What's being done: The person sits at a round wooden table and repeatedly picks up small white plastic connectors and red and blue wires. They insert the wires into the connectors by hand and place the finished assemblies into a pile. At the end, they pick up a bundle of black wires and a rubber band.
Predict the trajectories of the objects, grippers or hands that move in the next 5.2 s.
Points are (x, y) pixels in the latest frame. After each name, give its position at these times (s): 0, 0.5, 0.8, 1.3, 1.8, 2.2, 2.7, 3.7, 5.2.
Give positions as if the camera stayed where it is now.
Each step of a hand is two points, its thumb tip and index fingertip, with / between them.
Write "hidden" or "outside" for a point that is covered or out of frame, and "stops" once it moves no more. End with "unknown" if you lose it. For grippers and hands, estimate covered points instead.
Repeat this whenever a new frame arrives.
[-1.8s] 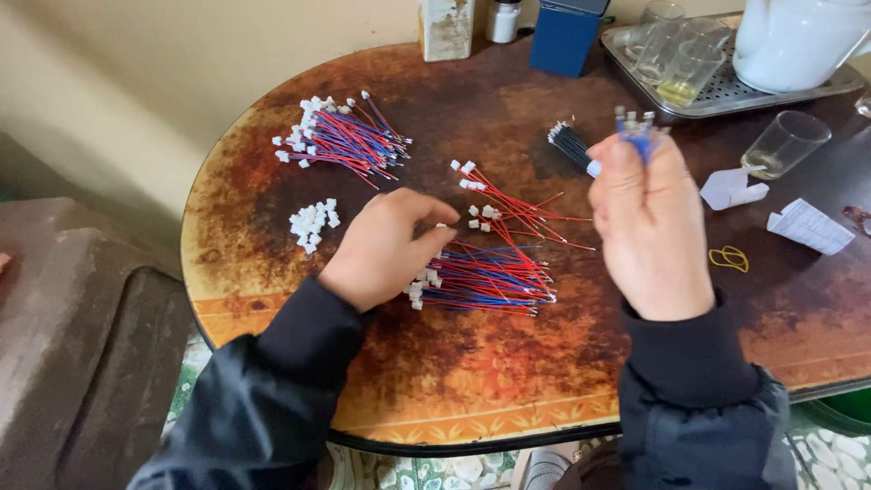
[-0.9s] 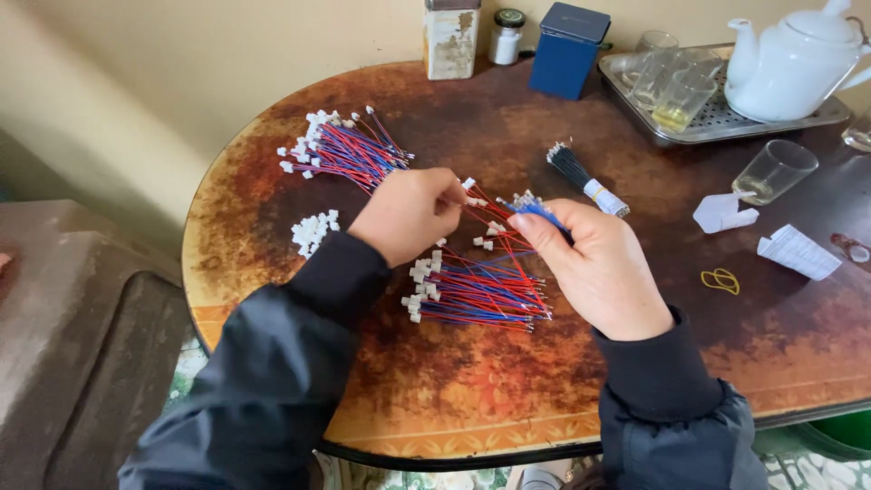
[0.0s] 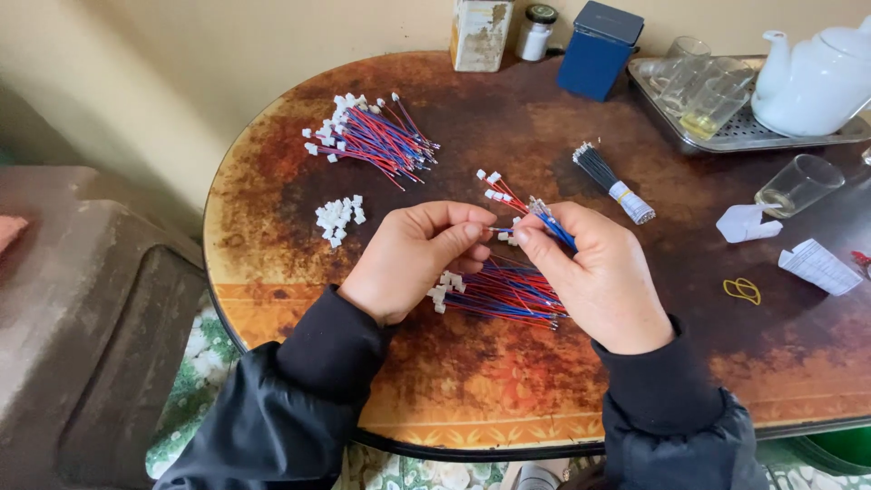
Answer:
bundle of blue wires: (554, 227) (534, 233) (537, 236) (516, 238) (511, 237) (638, 180) (620, 189) (598, 197) (542, 241)
red wire with white connector: (498, 231) (495, 236) (494, 238) (484, 243) (481, 242) (496, 258) hidden hidden hidden
red wire with white connector: hidden hidden hidden hidden hidden hidden hidden (545, 238) (497, 245)
left hand: (480, 226)/(491, 223) (476, 228)/(484, 226) (477, 232)/(485, 230) (465, 238)/(478, 243) (464, 239)/(473, 233) (450, 253)/(457, 252) (455, 233)/(465, 224) (526, 234)/(523, 231) (481, 243)/(492, 228)
right hand: (524, 233)/(524, 230) (519, 237)/(525, 225) (516, 239)/(523, 237) (507, 244)/(511, 237) (505, 240)/(505, 237) (617, 186)/(591, 183) (608, 192)/(598, 206) (591, 199)/(581, 223) (518, 247)/(527, 249)

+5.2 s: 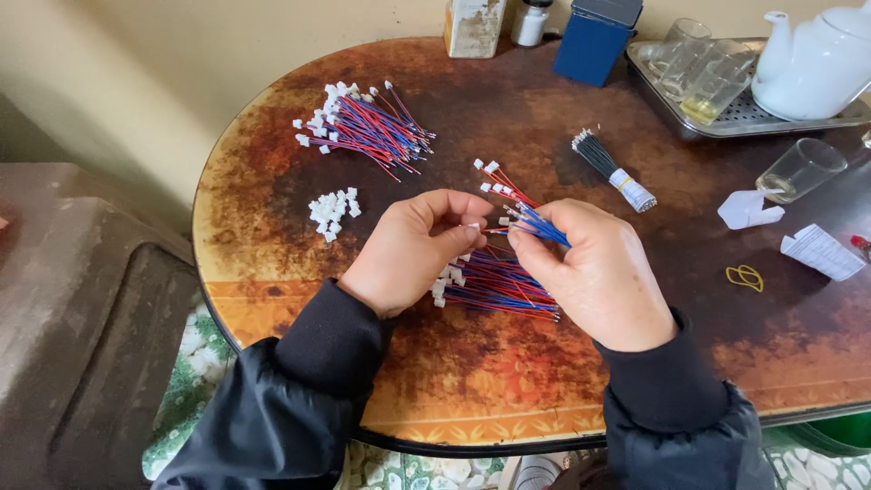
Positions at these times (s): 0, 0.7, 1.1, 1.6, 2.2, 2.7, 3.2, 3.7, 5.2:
bundle of blue wires: (542, 226) (536, 228) (532, 228) (521, 233) (684, 148) (646, 159) (550, 218) (548, 226) (601, 175)
red wire with white connector: (495, 231) (494, 235) (494, 237) (492, 236) (511, 253) hidden hidden hidden hidden
red wire with white connector: hidden hidden hidden hidden (535, 213) (524, 209) (502, 220) (502, 233) (511, 253)
left hand: (478, 229)/(490, 214) (480, 239)/(489, 214) (482, 239)/(490, 216) (490, 241)/(494, 224) (481, 226)/(488, 224) (485, 192)/(479, 188) (495, 226)/(501, 217) (494, 237)/(499, 235) (468, 225)/(481, 225)
right hand: (517, 233)/(527, 234) (517, 234)/(533, 251) (517, 236)/(534, 250) (508, 237)/(519, 247) (668, 157)/(637, 171) (635, 172)/(614, 193) (526, 227)/(526, 241) (515, 238)/(516, 237) (574, 191)/(551, 199)

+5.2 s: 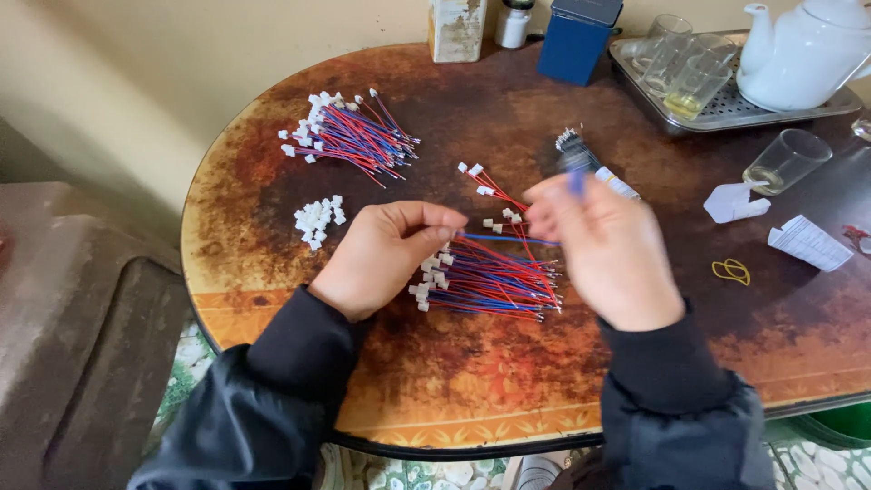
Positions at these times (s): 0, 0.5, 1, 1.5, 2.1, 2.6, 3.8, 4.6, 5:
bundle of blue wires: (576, 174) (652, 142) (617, 153) (515, 223) (519, 230) (513, 229) (508, 228) (626, 154) (564, 192)
red wire with white connector: (499, 193) (497, 194) (493, 165) (476, 228) (477, 235) (474, 243) (475, 238) hidden hidden
red wire with white connector: hidden hidden hidden hidden (500, 201) (500, 201) (500, 201) (524, 213) (502, 189)
left hand: (449, 229)/(463, 227) (457, 173)/(474, 154) (437, 170)/(439, 173) (464, 227)/(474, 234) (468, 232)/(469, 243) (456, 233)/(467, 215) (461, 231)/(471, 215) (482, 196)/(479, 190) (461, 188)/(462, 184)
right hand: (549, 191)/(530, 200) (638, 154)/(607, 168) (603, 167)/(580, 177) (500, 233)/(510, 251) (491, 241)/(494, 238) (494, 237)/(503, 256) (485, 233)/(492, 248) (618, 167)/(597, 183) (549, 203)/(544, 209)

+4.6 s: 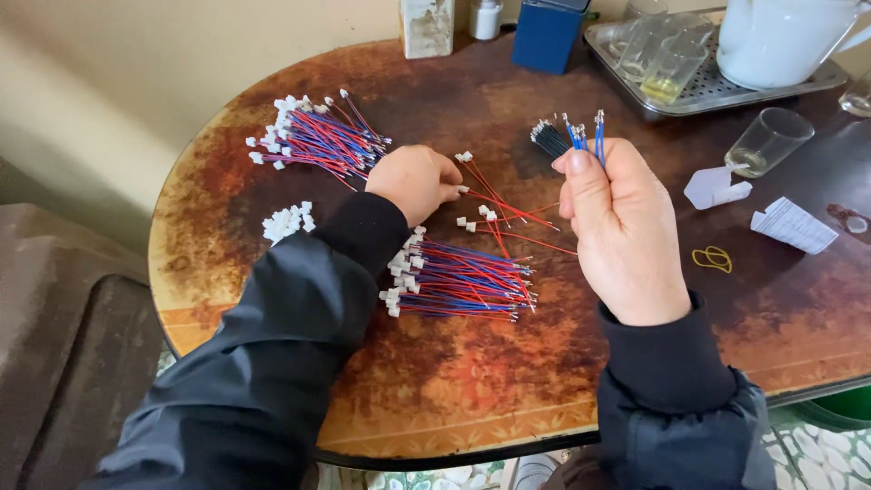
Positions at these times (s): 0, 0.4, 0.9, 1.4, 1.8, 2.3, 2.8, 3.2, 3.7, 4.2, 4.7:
bundle of blue wires: (587, 143) (528, 185) (479, 227) (497, 215) (477, 226) (479, 227) (481, 227) (469, 233) (613, 132) (566, 150) (504, 198)
red wire with white connector: (504, 207) (477, 184) (472, 212) (486, 195) (448, 231) (447, 234) (449, 234) (449, 244) (468, 256) hidden hidden
red wire with white connector: hidden hidden (462, 201) (462, 201) (462, 201) (462, 201) (462, 201) (462, 201) (462, 201) (507, 210) (475, 215)
left hand: (459, 192)/(456, 186) (433, 186)/(434, 182) (436, 231)/(444, 231) (431, 233)/(436, 213) (426, 232)/(438, 224) (426, 234)/(436, 225) (428, 236)/(439, 226) (433, 240)/(440, 230) (428, 232)/(438, 225) (465, 196)/(470, 192) (457, 210)/(467, 213)
right hand: (579, 158)/(560, 174) (512, 198)/(510, 204) (463, 236)/(473, 250) (470, 221)/(473, 222) (457, 231)/(460, 229) (458, 234)/(460, 236) (461, 232)/(469, 241) (450, 234)/(464, 253) (607, 139)/(575, 155) (560, 164)/(543, 186) (492, 212)/(494, 230)

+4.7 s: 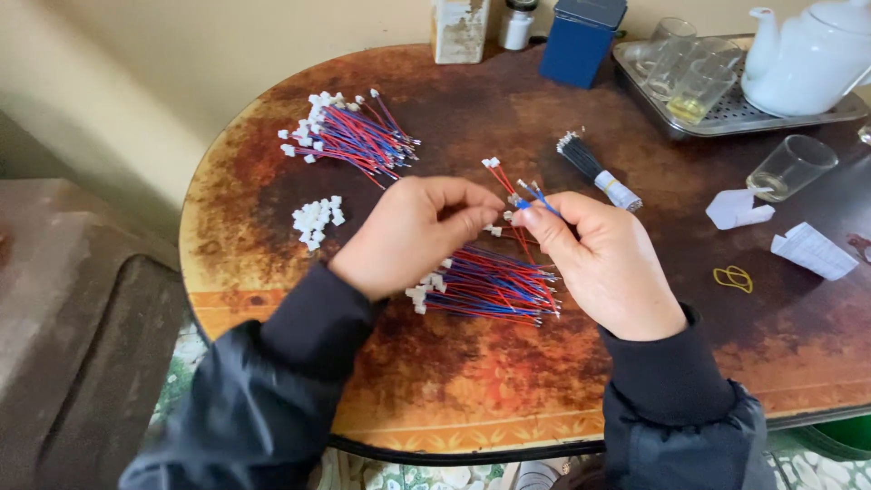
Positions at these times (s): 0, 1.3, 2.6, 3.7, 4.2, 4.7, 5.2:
bundle of blue wires: (539, 204) (520, 221) (506, 227) (661, 148) (613, 160) (565, 203) (529, 226)
red wire with white connector: (514, 218) (508, 209) (467, 237) hidden hidden hidden hidden
red wire with white connector: hidden hidden hidden (525, 247) (529, 244) (519, 208) (488, 229)
left hand: (492, 213)/(499, 216) (462, 232)/(464, 239) (454, 227)/(464, 230) (498, 214)/(510, 211) (509, 220)/(508, 221) (479, 185)/(498, 178) (479, 226)/(482, 231)
right hand: (526, 217)/(525, 235) (491, 234)/(494, 226) (491, 234)/(497, 235) (651, 159)/(626, 179) (609, 179)/(590, 198) (545, 212)/(542, 213) (503, 235)/(504, 233)

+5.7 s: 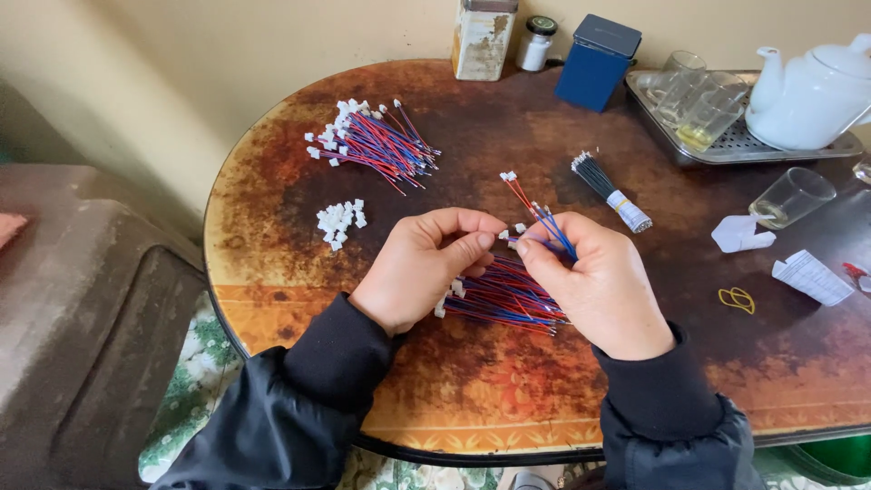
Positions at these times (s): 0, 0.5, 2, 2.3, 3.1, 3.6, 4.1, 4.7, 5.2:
bundle of blue wires: (555, 234) (552, 241) (578, 199) (706, 165) (600, 205) (541, 238) (551, 234) (556, 229) (540, 237)
red wire with white connector: (506, 241) (505, 244) (514, 260) (506, 258) hidden hidden hidden hidden hidden
red wire with white connector: hidden hidden hidden (552, 237) (549, 236) (514, 239) (505, 235) (513, 232) (505, 239)
left hand: (490, 238)/(501, 232) (487, 247)/(492, 221) (478, 246)/(482, 232) (468, 246)/(476, 238) (512, 221)/(519, 217) (505, 237)/(506, 240) (479, 231)/(497, 225) (481, 227)/(488, 223) (477, 237)/(484, 221)
right hand: (526, 246)/(528, 250) (527, 246)/(530, 239) (560, 217)/(543, 224) (699, 179)/(655, 193) (594, 215)/(578, 225) (526, 242)/(528, 258) (526, 244)/(525, 241) (542, 228)/(545, 230) (525, 241)/(528, 240)

